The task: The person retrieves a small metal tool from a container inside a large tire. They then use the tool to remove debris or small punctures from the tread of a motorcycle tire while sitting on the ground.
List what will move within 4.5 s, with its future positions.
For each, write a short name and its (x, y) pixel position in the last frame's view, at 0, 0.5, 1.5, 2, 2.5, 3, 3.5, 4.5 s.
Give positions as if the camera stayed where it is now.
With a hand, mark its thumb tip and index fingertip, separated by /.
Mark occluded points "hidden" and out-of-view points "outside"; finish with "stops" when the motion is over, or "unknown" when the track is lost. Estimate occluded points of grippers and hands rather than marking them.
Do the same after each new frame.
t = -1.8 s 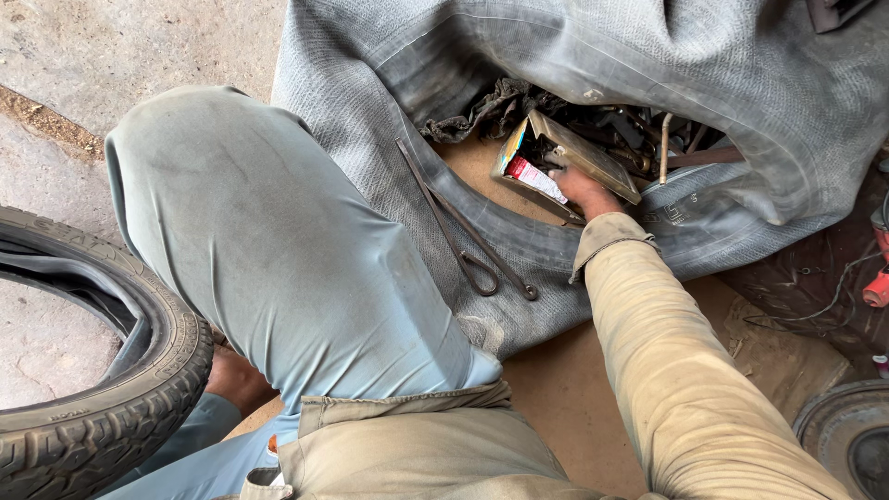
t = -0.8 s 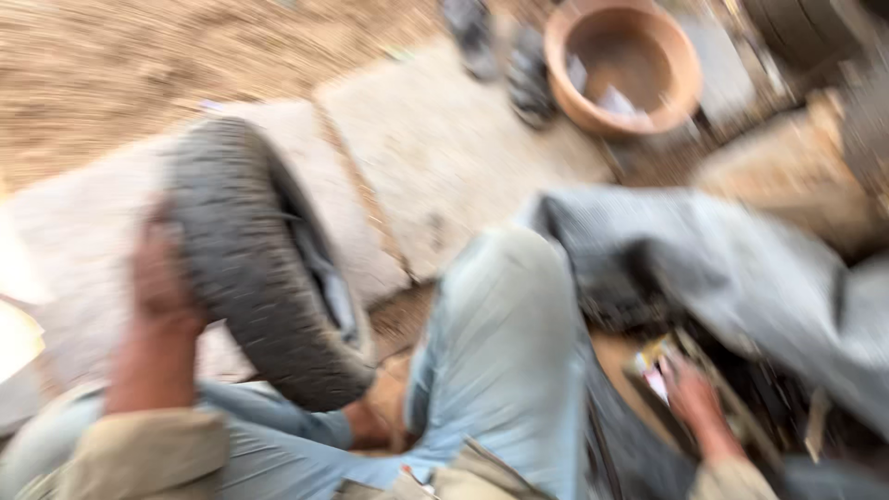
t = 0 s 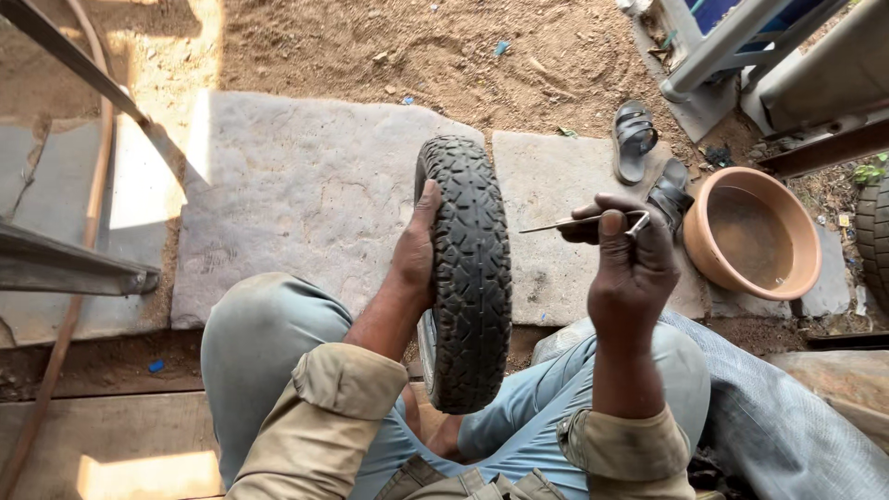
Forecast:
black motorcycle tire: (465, 274) (454, 245) (454, 235) (450, 234) (450, 232) (454, 232) (451, 232) (458, 237)
thin metal pick with looped handle: (590, 221) (550, 198) (516, 179) (507, 180) (514, 176) (522, 156) (500, 133) (499, 131)
left hand: (429, 185)/(479, 194) (417, 163)/(474, 167) (425, 170)/(479, 177) (413, 163)/(473, 167) (411, 159)/(468, 162) (417, 166)/(475, 167) stops
right hand: (609, 220)/(602, 205) (542, 205)/(538, 189) (501, 184)/(500, 175) (490, 184)/(492, 174) (505, 182)/(505, 174) (512, 160)/(510, 152) (494, 133)/(493, 127) (486, 124)/(483, 121)

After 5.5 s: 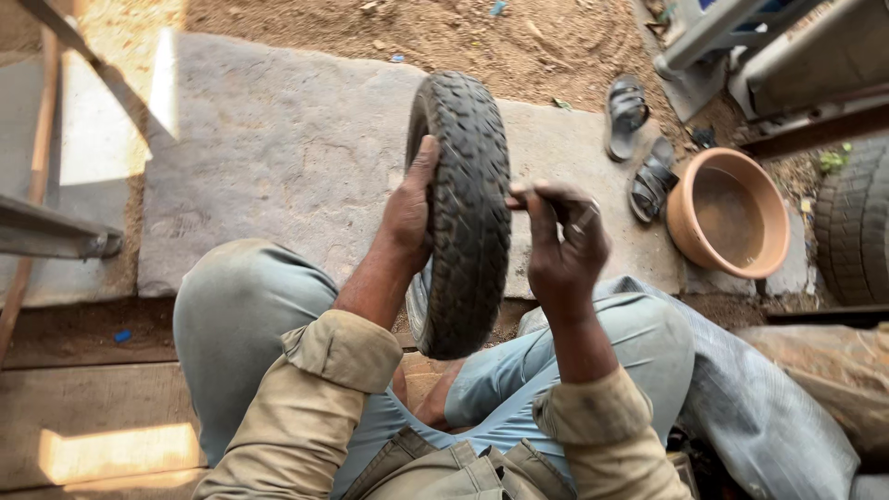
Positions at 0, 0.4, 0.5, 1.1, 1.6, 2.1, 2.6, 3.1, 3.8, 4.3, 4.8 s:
black motorcycle tire: (463, 215) (463, 206) (465, 205) (462, 207) (460, 208) (457, 213) (458, 211) (458, 208) (461, 204) (469, 242) (470, 240)
thin metal pick with looped handle: (556, 200) (550, 190) (545, 188) (530, 193) (518, 189) (518, 188) (533, 206) (528, 209) (580, 170) (600, 191) (588, 201)
left hand: (427, 139)/(475, 152) (429, 145)/(476, 155) (432, 145)/(478, 155) (436, 149)/(477, 158) (435, 151)/(473, 167) (431, 151)/(470, 170) (398, 142)/(384, 163) (429, 152)/(472, 173) (428, 165)/(493, 187) (445, 145)/(484, 157) (443, 147)/(473, 156)
right hand: (534, 202)/(541, 190) (536, 195)/(541, 180) (531, 195)/(537, 179) (517, 198)/(520, 185) (501, 192)/(505, 182) (508, 179)/(504, 174) (522, 202)/(528, 193) (515, 210)/(522, 198) (579, 169)/(579, 158) (603, 191)/(598, 181) (585, 200)/(581, 189)

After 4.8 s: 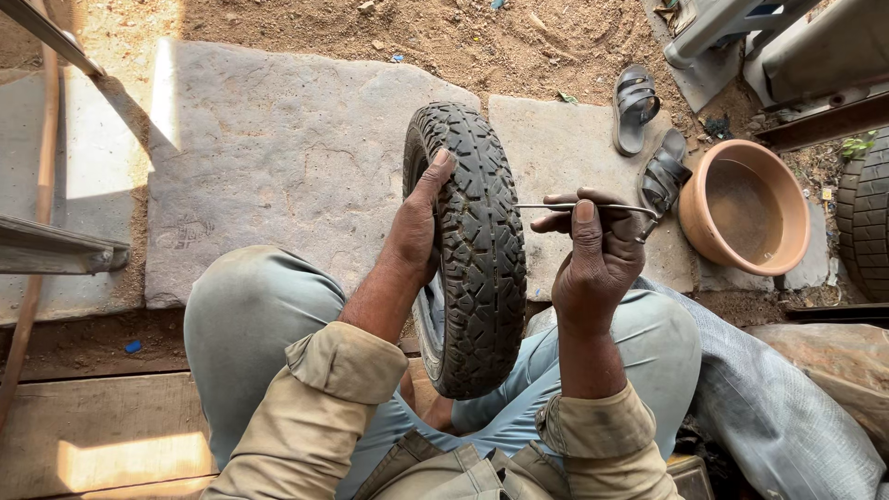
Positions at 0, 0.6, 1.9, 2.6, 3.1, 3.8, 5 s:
black motorcycle tire: (468, 250) (478, 248) (493, 256) (475, 246) (480, 230) (473, 240) (454, 222)
thin metal pick with looped handle: (590, 206) (586, 206) hidden (584, 235) (579, 216) (594, 231) (555, 239)
left hand: (441, 154)/(473, 161) (438, 156)/(471, 159) (451, 163)/(485, 171) (429, 153)/(469, 156) (436, 157)/(484, 162) (431, 155)/(460, 153) (410, 141)/(443, 137)
right hand: (587, 205)/(582, 194) (575, 210)/(575, 195) (528, 238)/(516, 226) (566, 238)/(567, 225) (569, 220)/(570, 202) (592, 234)/(585, 222) (554, 240)/(546, 231)

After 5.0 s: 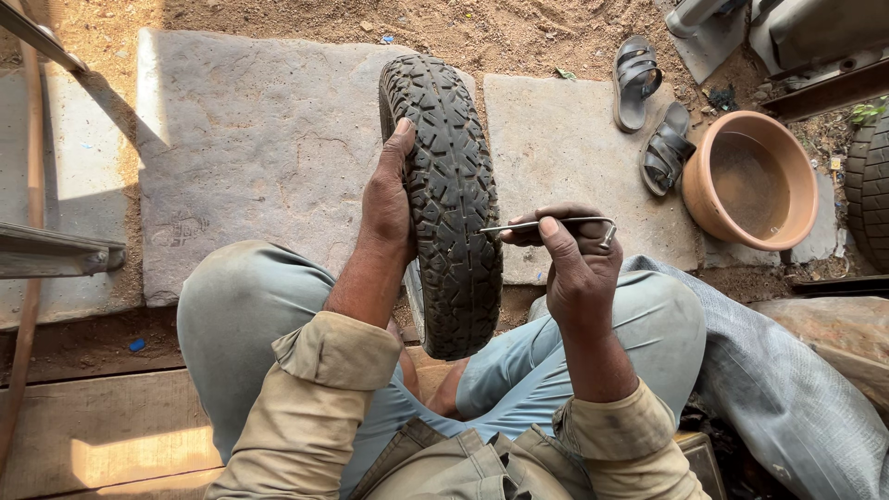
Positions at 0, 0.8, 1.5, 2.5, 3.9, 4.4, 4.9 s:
thin metal pick with looped handle: (551, 222) (546, 221) (533, 234) (516, 255) (534, 183) (515, 213) (502, 242)
left hand: (399, 125)/(433, 120) (398, 125)/(433, 119) (387, 125)/(421, 117) (396, 125)/(431, 120) (433, 138)/(472, 153) stops
right hand: (550, 223)/(542, 214) (550, 222)/(541, 213) (534, 237)/(529, 226) (510, 259)/(507, 246) (520, 184)/(519, 159) (501, 218)/(499, 195) (494, 241)/(495, 230)

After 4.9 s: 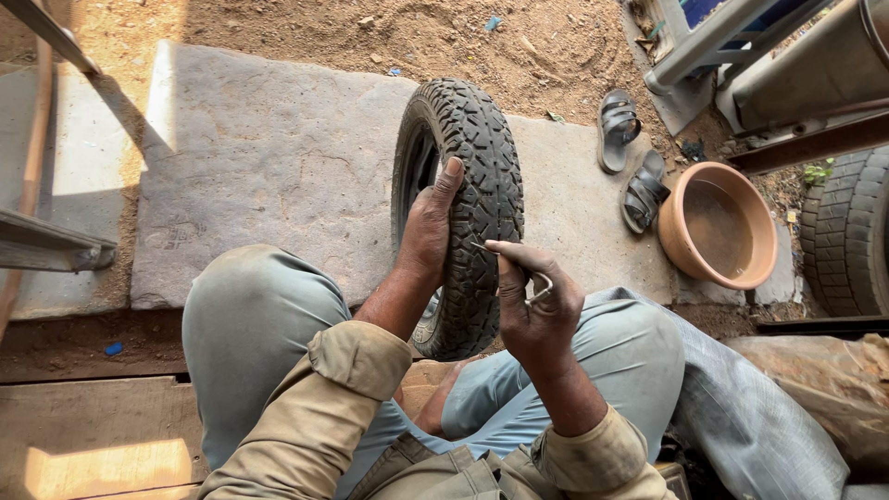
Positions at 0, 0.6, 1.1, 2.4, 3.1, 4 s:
black motorcycle tire: (463, 219) (464, 220) (457, 211) (472, 249) (467, 243) (461, 226)
thin metal pick with looped handle: (514, 261) (522, 245) (530, 254) (576, 232) (580, 241) (550, 248)
left hand: (451, 161)/(488, 180) (449, 162)/(486, 179) (422, 148)/(471, 167) (470, 164)/(496, 178) (455, 156)/(479, 176) (452, 155)/(481, 175)
right hand: (507, 260)/(508, 250) (521, 245)/(516, 235) (519, 256)/(521, 241) (580, 237)/(572, 219) (584, 247)/(572, 231) (548, 253)/(541, 235)

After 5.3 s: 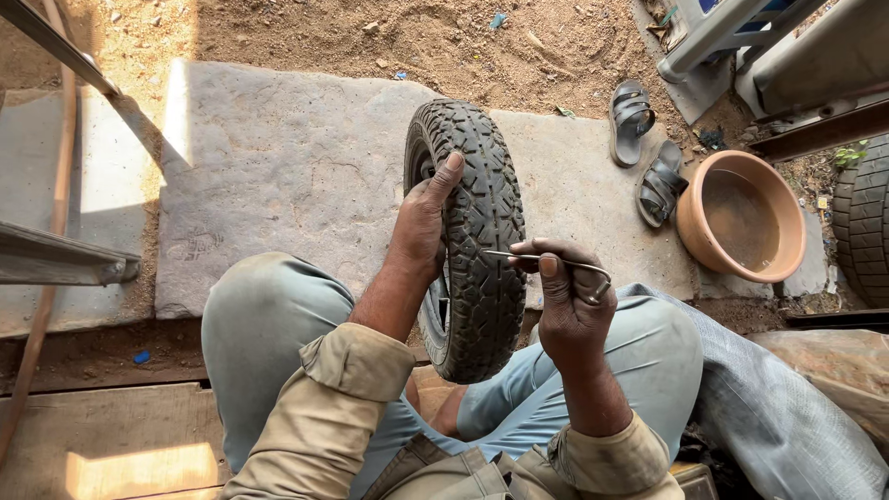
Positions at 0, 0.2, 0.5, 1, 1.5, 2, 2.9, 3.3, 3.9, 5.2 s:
thin metal pick with looped handle: (550, 260) (544, 262) (538, 262) (528, 238) (517, 256) (525, 242) (527, 272) (513, 296) (529, 274) (541, 270)
right hand: (544, 261)/(538, 245) (536, 265)/(531, 250) (530, 260)/(526, 246) (523, 233)/(510, 227) (502, 253)/(499, 244) (512, 242)/(503, 239) (513, 267)/(508, 256) (499, 294)/(499, 284) (517, 270)/(509, 261) (534, 272)/(528, 259)

